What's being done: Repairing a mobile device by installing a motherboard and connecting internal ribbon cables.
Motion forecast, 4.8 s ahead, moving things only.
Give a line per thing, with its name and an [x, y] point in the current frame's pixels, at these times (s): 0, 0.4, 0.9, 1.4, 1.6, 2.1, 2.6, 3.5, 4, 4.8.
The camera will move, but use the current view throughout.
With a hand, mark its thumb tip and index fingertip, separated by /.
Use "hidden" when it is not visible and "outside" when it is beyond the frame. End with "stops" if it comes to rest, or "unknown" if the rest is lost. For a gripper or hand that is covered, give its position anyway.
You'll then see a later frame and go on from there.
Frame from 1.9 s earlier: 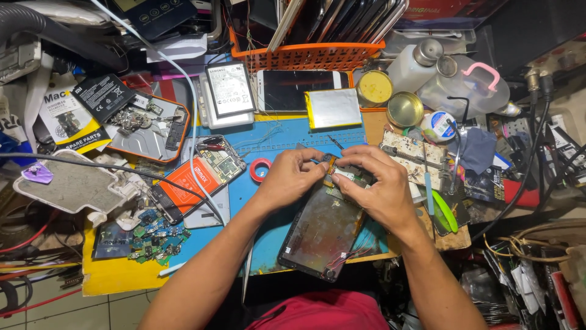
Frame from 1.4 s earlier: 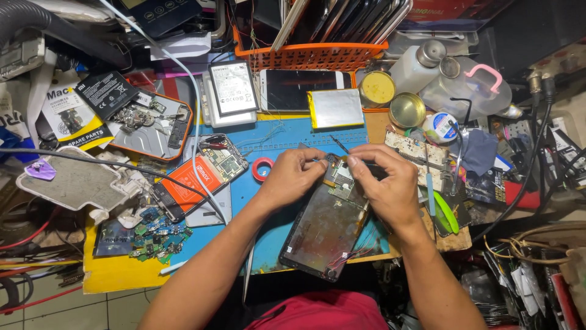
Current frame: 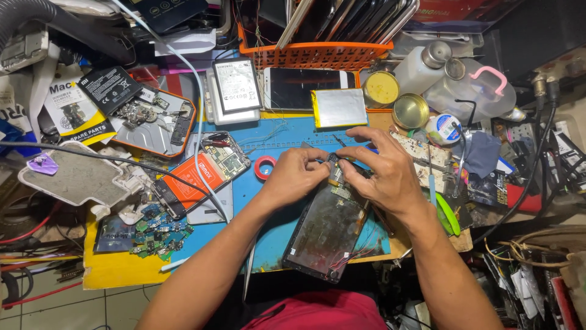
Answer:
right hand: [343, 159]/[338, 153] [344, 161]/[334, 159] [343, 163]/[339, 156] [344, 155]/[340, 147] [343, 154]/[343, 150] [349, 155]/[350, 154] [333, 157]/[338, 160] [344, 165]/[337, 153] [344, 163]/[339, 157] [348, 162]/[341, 158]

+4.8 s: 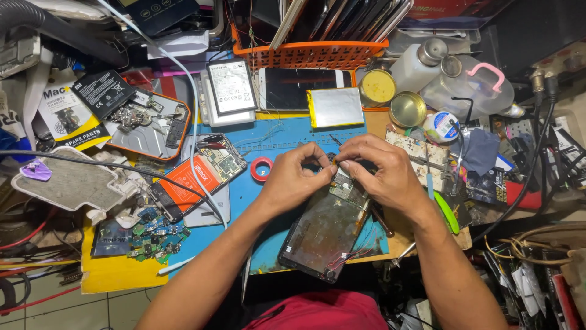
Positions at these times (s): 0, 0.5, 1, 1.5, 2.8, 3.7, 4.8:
opened black tablet with exposed motherboard: [329, 218] [328, 219] [329, 220] [328, 221] [328, 219] [312, 126] [310, 125]
left hand: [331, 173]/[328, 168] [329, 171]/[323, 168] [327, 172]/[323, 149] [323, 170]/[327, 159] [330, 168]/[335, 147] [339, 177]/[338, 154] [335, 178]/[335, 160]
right hand: [343, 162]/[337, 158] [342, 163]/[337, 159] [337, 158]/[334, 150] [336, 160]/[335, 153] [361, 175]/[350, 146] [379, 161]/[382, 152] [364, 166]/[366, 153]

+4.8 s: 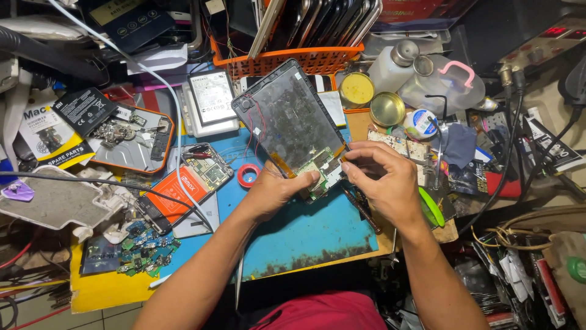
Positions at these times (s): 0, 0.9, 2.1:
opened black tablet with exposed motherboard: [292, 129] [298, 133] [301, 137]
right hand: [346, 166]/[347, 153] [348, 173]/[342, 163] [348, 170]/[348, 165]

